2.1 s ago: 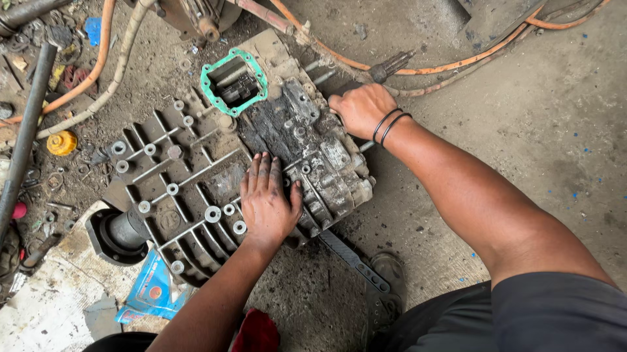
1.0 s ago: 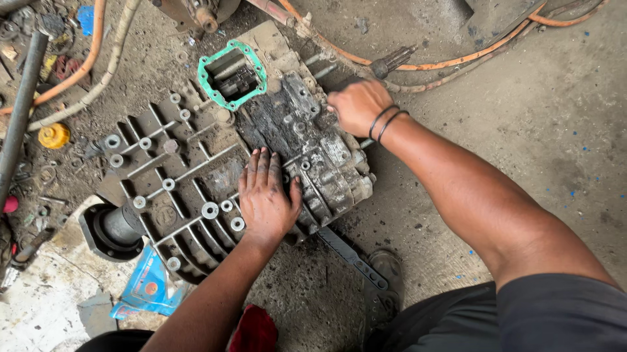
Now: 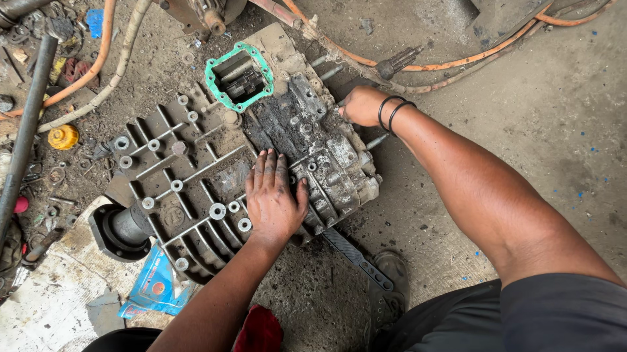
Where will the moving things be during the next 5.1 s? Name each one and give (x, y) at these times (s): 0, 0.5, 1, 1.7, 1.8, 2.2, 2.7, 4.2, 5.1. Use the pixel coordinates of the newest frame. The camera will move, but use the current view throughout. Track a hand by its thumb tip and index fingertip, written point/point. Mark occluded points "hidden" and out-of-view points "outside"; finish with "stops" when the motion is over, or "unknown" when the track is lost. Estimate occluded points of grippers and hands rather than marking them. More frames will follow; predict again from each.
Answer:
right hand: (340, 112)/(350, 119) (348, 109)/(341, 111) (345, 107)/(356, 106) (336, 110)/(343, 111) (333, 111)/(346, 116) (337, 118)/(342, 116) (333, 114)/(348, 116) (339, 111)/(355, 123) (348, 105)/(358, 107)

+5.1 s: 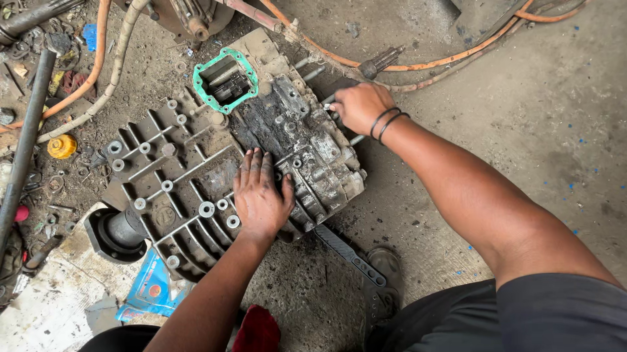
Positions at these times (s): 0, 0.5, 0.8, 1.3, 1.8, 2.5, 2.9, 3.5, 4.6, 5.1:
flat metal scraper blade: (328, 108) (319, 111) (321, 97) (323, 104) (314, 120) (311, 118) (327, 108) (321, 104) hidden hidden
right hand: (334, 106)/(344, 107) (320, 110)/(331, 115) (326, 96)/(337, 107) (326, 103)/(336, 108) (319, 118)/(330, 120) (314, 118)/(325, 119) (329, 107)/(336, 107) (337, 104)/(335, 104) (324, 117)/(324, 116) (344, 116)/(355, 116)

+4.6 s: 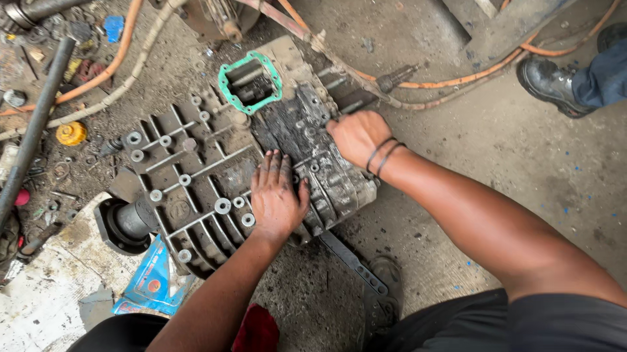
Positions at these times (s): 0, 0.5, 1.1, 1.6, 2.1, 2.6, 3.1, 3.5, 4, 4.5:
flat metal scraper blade: hidden hidden hidden hidden hidden (335, 125) (334, 127) (344, 109) hidden hidden
right hand: (343, 130)/(341, 129) (361, 131)/(370, 132) (352, 133)/(347, 132) (346, 116)/(350, 120) (358, 117)/(357, 115) (352, 122)/(341, 117) (348, 126)/(347, 125) (351, 112)/(354, 115) (353, 127)/(353, 128) (355, 117)/(356, 118)

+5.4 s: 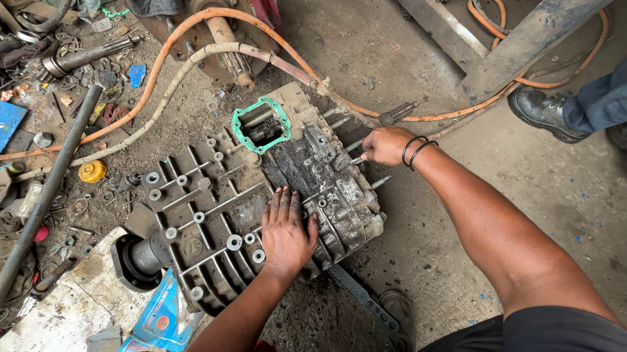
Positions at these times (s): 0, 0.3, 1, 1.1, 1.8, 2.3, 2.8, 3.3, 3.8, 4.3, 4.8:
flat metal scraper blade: (358, 160) (356, 162) (351, 160) (348, 160) (357, 161) (351, 161) (354, 163) (362, 159) (344, 169) (344, 167) (355, 161)
right hand: (362, 157)/(374, 157) (363, 160)/(376, 161) (352, 159)/(366, 162) (352, 158)/(365, 161) (357, 156)/(370, 156) (355, 158)/(366, 157) (353, 157)/(366, 156) (362, 151)/(372, 150) (345, 160)/(362, 159) stops

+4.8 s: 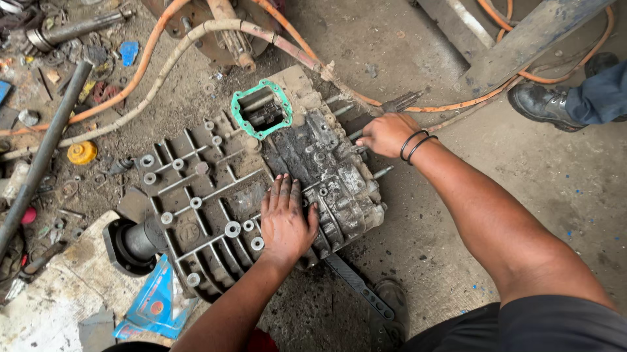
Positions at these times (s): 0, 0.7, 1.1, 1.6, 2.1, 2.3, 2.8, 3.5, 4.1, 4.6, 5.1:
flat metal scraper blade: (359, 149) (345, 151) (343, 156) (335, 153) (351, 136) (335, 153) (346, 138) (357, 150) (344, 201) (351, 165) (350, 189)
left hand: (311, 203)/(292, 180) (312, 202)/(292, 177) (311, 203)/(291, 179) (311, 202)/(292, 178) (311, 201)/(291, 177) (311, 201)/(292, 178) (312, 201)/(291, 177) (304, 197)/(284, 174) (340, 215)/(338, 204) (324, 191)/(318, 187) (313, 214)/(304, 216)
right hand: (353, 146)/(367, 147) (348, 143)/(361, 145) (346, 150)/(359, 150) (336, 148)/(353, 151) (361, 144)/(365, 142) (350, 154)/(350, 152) (362, 142)/(360, 141) (359, 163)/(362, 161) (356, 209)/(357, 204) (348, 179)/(353, 176) (343, 183)/(347, 193)

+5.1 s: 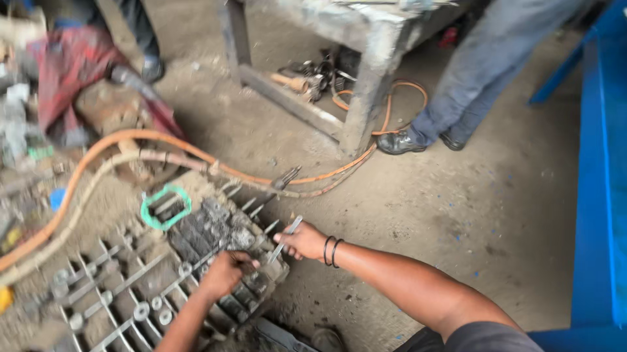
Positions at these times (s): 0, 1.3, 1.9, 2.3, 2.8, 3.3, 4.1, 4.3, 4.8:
flat metal scraper blade: (285, 240) (278, 196) (294, 181) (291, 178) (281, 168) (278, 198) (291, 180) (289, 191) (294, 179)
left hand: (257, 265)/(251, 269) (255, 261)/(241, 242) stops
right hand: (277, 235)/(285, 244) (273, 193)/(283, 201) (289, 182)/(299, 188) (284, 180)/(294, 186) (275, 169)/(283, 178) (276, 192)/(283, 199) (287, 181)/(288, 188) (287, 187)/(289, 194) (289, 181)/(290, 187)

